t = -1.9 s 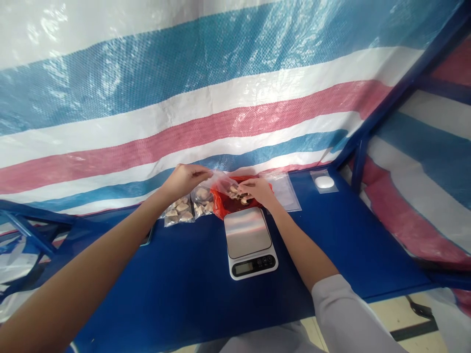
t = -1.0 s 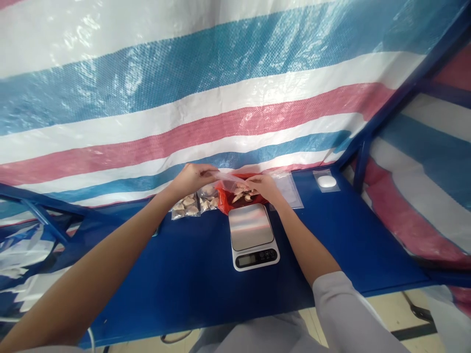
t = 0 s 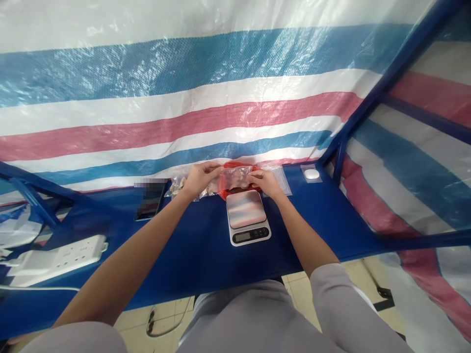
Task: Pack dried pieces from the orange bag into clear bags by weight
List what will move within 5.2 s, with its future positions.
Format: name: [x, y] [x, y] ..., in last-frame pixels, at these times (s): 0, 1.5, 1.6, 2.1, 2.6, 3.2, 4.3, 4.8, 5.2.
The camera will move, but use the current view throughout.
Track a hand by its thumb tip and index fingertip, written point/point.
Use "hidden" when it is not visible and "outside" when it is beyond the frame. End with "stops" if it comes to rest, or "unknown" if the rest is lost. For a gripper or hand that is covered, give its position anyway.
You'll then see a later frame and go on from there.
clear zip bag: [235, 177] [279, 179] [283, 180] [278, 174] [277, 176] [273, 177] [278, 180] stops
left hand: [225, 168]/[223, 171] [266, 187]/[267, 187] [273, 191]/[274, 189] [282, 198]/[281, 194] [284, 200]/[280, 194] [282, 201]/[278, 191] [269, 202]/[266, 196] [217, 206]/[217, 198] [213, 214]/[210, 202]
right hand: [246, 177]/[246, 181] [289, 165]/[291, 166] [291, 164]/[293, 165] [279, 161]/[281, 161] [282, 165]/[280, 162] [274, 181]/[269, 175] [280, 195]/[275, 191] [272, 201]/[267, 195] [266, 202]/[262, 194]

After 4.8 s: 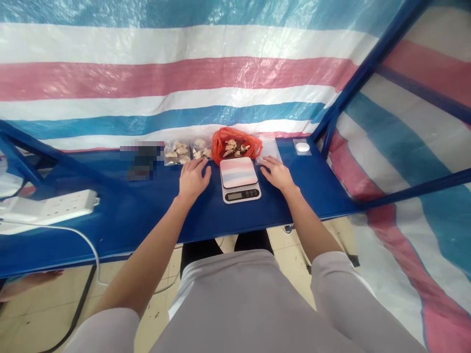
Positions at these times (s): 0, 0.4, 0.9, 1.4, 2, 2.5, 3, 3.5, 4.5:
left hand: [209, 167]/[209, 162] [204, 178]/[202, 168] [206, 179]/[203, 167] [204, 177]/[203, 169] [187, 163]/[189, 147] [182, 160]/[189, 154] [182, 160]/[189, 153] [182, 154]/[187, 155] [174, 153]/[182, 151]

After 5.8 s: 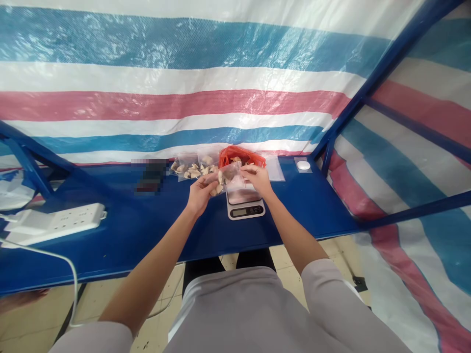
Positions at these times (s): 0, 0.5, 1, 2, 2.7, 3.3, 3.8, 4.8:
left hand: [220, 182]/[216, 175] [226, 177]/[224, 175] [230, 165]/[228, 173] [232, 172]/[229, 175] [233, 168]/[229, 173] [233, 171]/[229, 174] [233, 171]/[230, 175] [228, 174]/[226, 175]
right hand: [239, 171]/[239, 169] [233, 172]/[231, 170] [230, 172]/[228, 170] [234, 173]/[231, 175] [231, 171]/[228, 173] [230, 173]/[228, 173] [231, 172]/[228, 172] [229, 173]/[229, 169]

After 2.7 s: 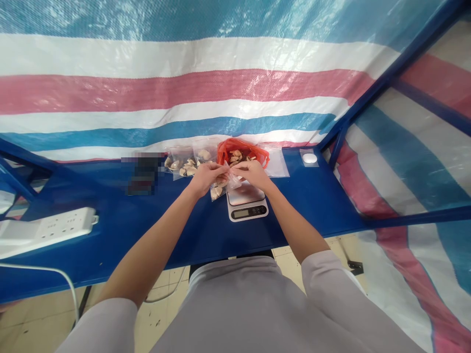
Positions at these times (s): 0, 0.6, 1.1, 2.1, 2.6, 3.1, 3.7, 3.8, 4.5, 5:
left hand: [233, 168]/[228, 172] [233, 172]/[228, 174] [233, 171]/[230, 175] [228, 175]/[225, 175] [231, 167]/[226, 172] [228, 168]/[224, 171] stops

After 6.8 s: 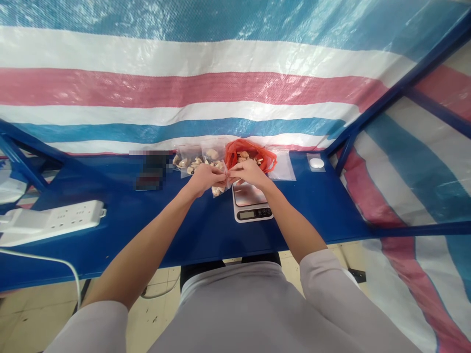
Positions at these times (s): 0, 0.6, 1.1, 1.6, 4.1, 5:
clear zip bag of dried pieces: [223, 182] [223, 182] [223, 181] [223, 179] [225, 172] [233, 168]
left hand: [231, 178]/[228, 179] [233, 177]/[229, 178] [231, 176]/[229, 177] [230, 175]/[228, 175] [218, 164]/[213, 171] [231, 184]/[230, 172]
right hand: [227, 175]/[227, 178] [231, 174]/[230, 175] [231, 173]/[230, 175] [234, 175]/[233, 178] [230, 161]/[234, 167] [238, 154]/[236, 156]

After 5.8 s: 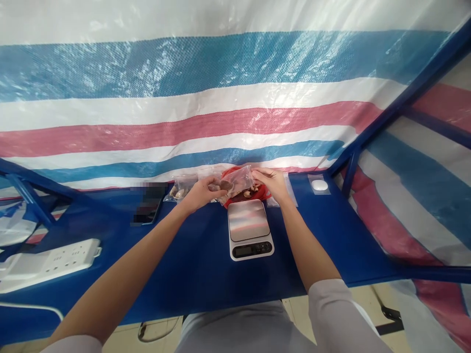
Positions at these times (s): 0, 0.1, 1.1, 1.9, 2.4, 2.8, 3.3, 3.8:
clear zip bag of dried pieces: [234, 183] [235, 183] [243, 176] [240, 174] [239, 173] [237, 171] [230, 171] [229, 172]
left hand: [230, 193]/[224, 188] [231, 191]/[225, 187] [237, 177]/[229, 172] [236, 170]/[231, 168] [236, 163]/[234, 163] [235, 160]/[231, 162] [226, 160]/[224, 161] [219, 161]/[216, 165]
right hand: [251, 174]/[250, 171] [249, 174]/[249, 171] [255, 173]/[254, 172] [251, 177]/[249, 181] [251, 177]/[250, 179] [249, 177]/[248, 178] [239, 178]/[239, 179] [240, 177]/[240, 179]

